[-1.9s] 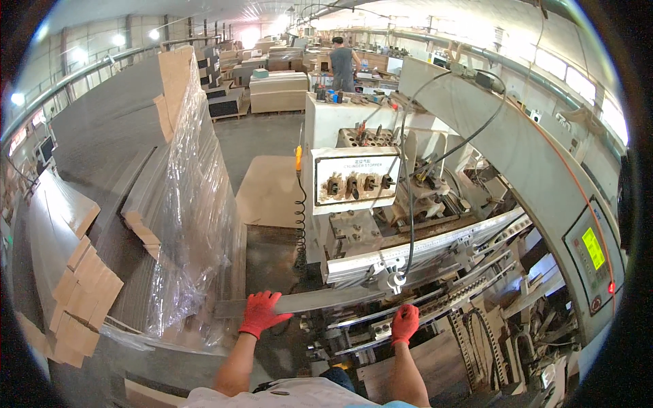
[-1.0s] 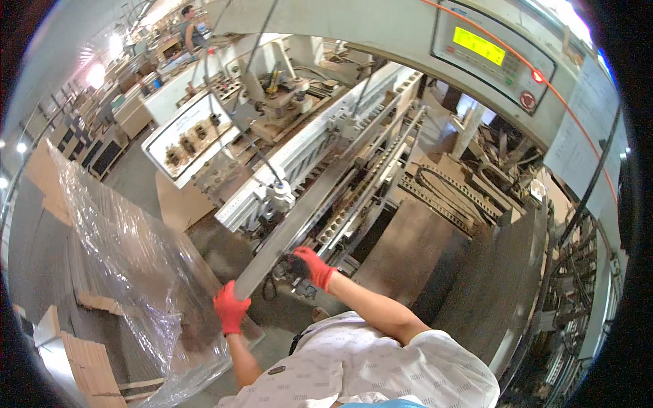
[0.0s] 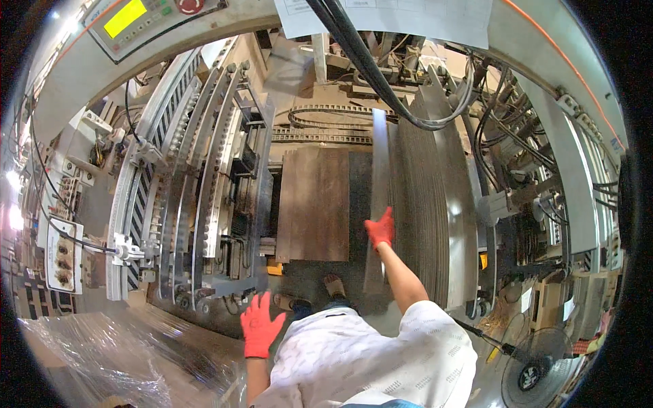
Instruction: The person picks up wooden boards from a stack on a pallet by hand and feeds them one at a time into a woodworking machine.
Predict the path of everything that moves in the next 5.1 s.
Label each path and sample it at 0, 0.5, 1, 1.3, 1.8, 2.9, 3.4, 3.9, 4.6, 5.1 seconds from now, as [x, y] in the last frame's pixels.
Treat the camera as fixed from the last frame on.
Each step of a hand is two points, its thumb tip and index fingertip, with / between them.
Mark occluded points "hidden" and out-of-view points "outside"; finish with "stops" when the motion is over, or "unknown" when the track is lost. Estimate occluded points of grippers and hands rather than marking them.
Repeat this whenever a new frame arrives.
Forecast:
long narrow gray wooden board: [380, 202] [375, 208] [371, 212] [371, 212] [371, 212] [411, 212] hidden hidden hidden hidden
left hand: [284, 317]/[266, 294] [268, 346]/[243, 330] outside [216, 337]/[192, 324] [175, 308]/[168, 305] [204, 290]/[199, 288] [218, 265]/[209, 263] outside unknown
right hand: [367, 222]/[390, 208] [383, 230]/[384, 226] [369, 252]/[373, 243] [365, 276]/[372, 272] [351, 273]/[373, 262] [403, 269]/[413, 256] [358, 239]/[353, 236] [255, 286]/[248, 278] [241, 310]/[228, 304] [194, 382]/[166, 376]

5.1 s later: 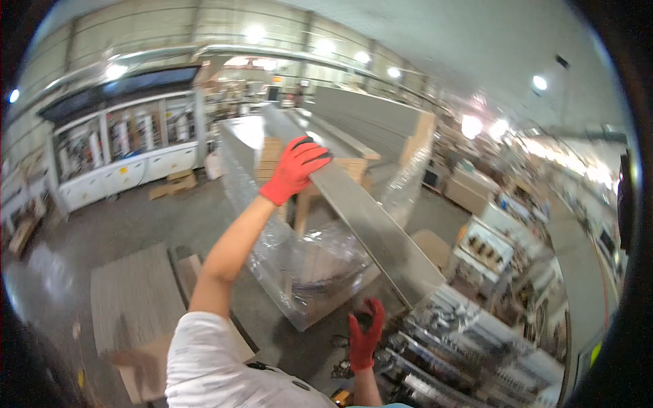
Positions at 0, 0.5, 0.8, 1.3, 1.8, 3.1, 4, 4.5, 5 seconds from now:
long narrow gray wooden board: [342, 194] [406, 309] [415, 348] [422, 333] [419, 330] [417, 327] [415, 323] [418, 355] outside
left hand: [308, 171]/[316, 158] [352, 248]/[375, 229] [357, 312]/[367, 289] [365, 304]/[371, 289] [364, 302]/[370, 287] [371, 309]/[373, 293] [370, 304]/[378, 291] [351, 316]/[363, 307] [363, 400]/[388, 394]
right hand: [349, 321]/[369, 301] [456, 377]/[456, 370] [449, 370]/[449, 376] [441, 352]/[450, 356] [438, 355]/[451, 355] [435, 373]/[437, 372] [424, 354]/[424, 353] [374, 341]/[381, 337] outside

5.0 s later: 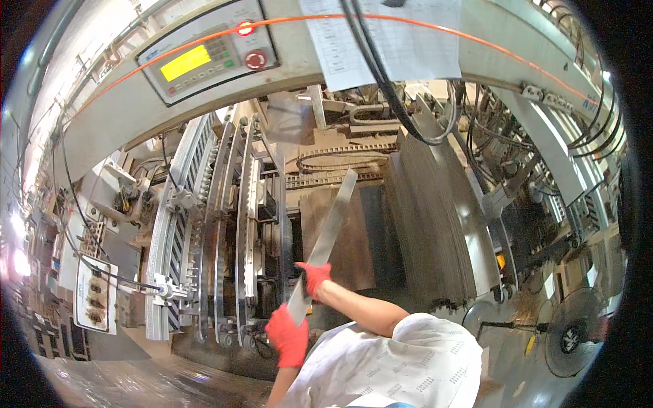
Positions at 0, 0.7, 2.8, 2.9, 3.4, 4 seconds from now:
long narrow gray wooden board: [324, 243] [414, 231] hidden hidden hidden hidden
long narrow gray wooden board: hidden hidden hidden hidden [216, 367] [216, 308]
left hand: [305, 321]/[284, 305] [321, 342]/[299, 327] unknown
right hand: [301, 261]/[316, 263] [417, 267]/[429, 254] [265, 377]/[246, 379] outside [241, 246]/[235, 232] [209, 269]/[216, 267]

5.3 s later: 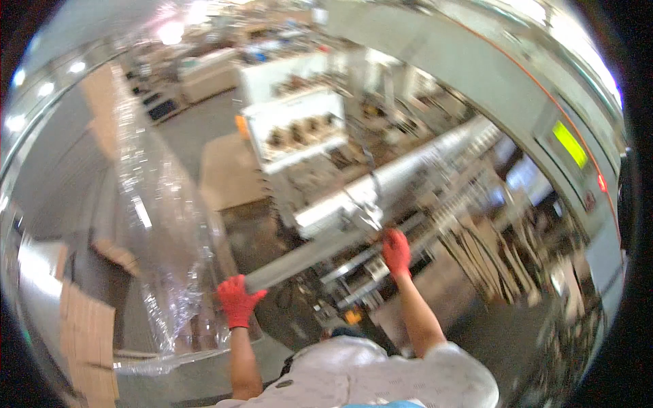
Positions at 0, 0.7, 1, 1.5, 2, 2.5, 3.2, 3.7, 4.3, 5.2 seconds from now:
long narrow gray wooden board: [324, 247] [325, 255] [330, 246] [330, 246] [330, 246] [330, 246] [330, 246] [330, 246] [334, 227] [456, 324]
left hand: [265, 294]/[244, 279] [271, 296]/[250, 282] [265, 292]/[262, 282] outside outside outside outside unknown
right hand: [385, 242]/[389, 232] [395, 257]/[396, 258] [402, 224]/[403, 221] [415, 265]/[407, 234] outside/[413, 406] outside/[476, 404] [510, 327]/[512, 297] [411, 336]/[406, 308] [361, 345]/[358, 337] [461, 329]/[452, 324]

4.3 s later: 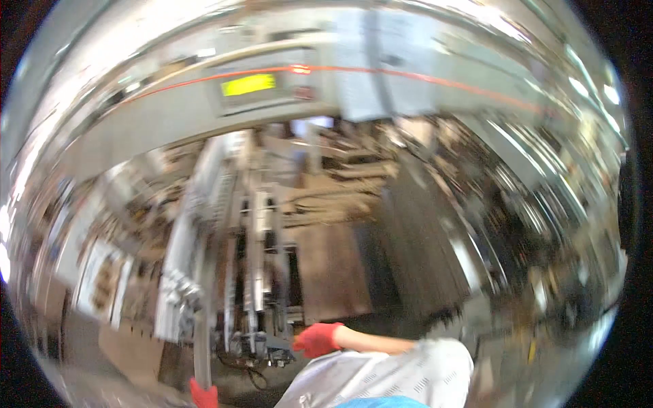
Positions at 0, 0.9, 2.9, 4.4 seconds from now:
long narrow gray wooden board: [203, 311] [344, 262] hidden hidden
left hand: [213, 388]/[195, 378] [250, 355]/[241, 346] [269, 370]/[246, 364] unknown
right hand: [301, 353]/[295, 352] [335, 268]/[331, 271] [386, 285]/[386, 275] outside

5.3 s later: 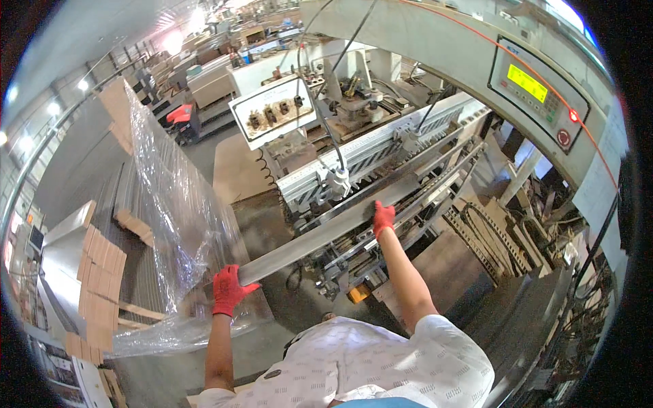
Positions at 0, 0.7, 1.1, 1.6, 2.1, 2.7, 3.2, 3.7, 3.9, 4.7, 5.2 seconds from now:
long narrow gray wooden board: [329, 231] [319, 218] [318, 219] [304, 219] [321, 214] [318, 216] [316, 216] [327, 215] [356, 240] [481, 327] [474, 325]
left hand: [257, 286]/[238, 269] [263, 262]/[248, 255] [260, 263]/[245, 253] [253, 257]/[241, 246] [247, 261]/[239, 252] [250, 260]/[241, 254] [260, 261]/[245, 247] [257, 278]/[248, 262] [277, 308]/[269, 292] [399, 346]/[407, 327] [356, 335]/[354, 316]
right hand: [376, 198]/[381, 202] [358, 204]/[367, 194] [356, 204]/[361, 196] [357, 226]/[357, 218] [355, 226]/[356, 226] [359, 227]/[360, 225] [356, 230]/[356, 227] [337, 274]/[334, 272] [330, 284]/[326, 281] [460, 335]/[472, 341] [456, 346]/[455, 347]

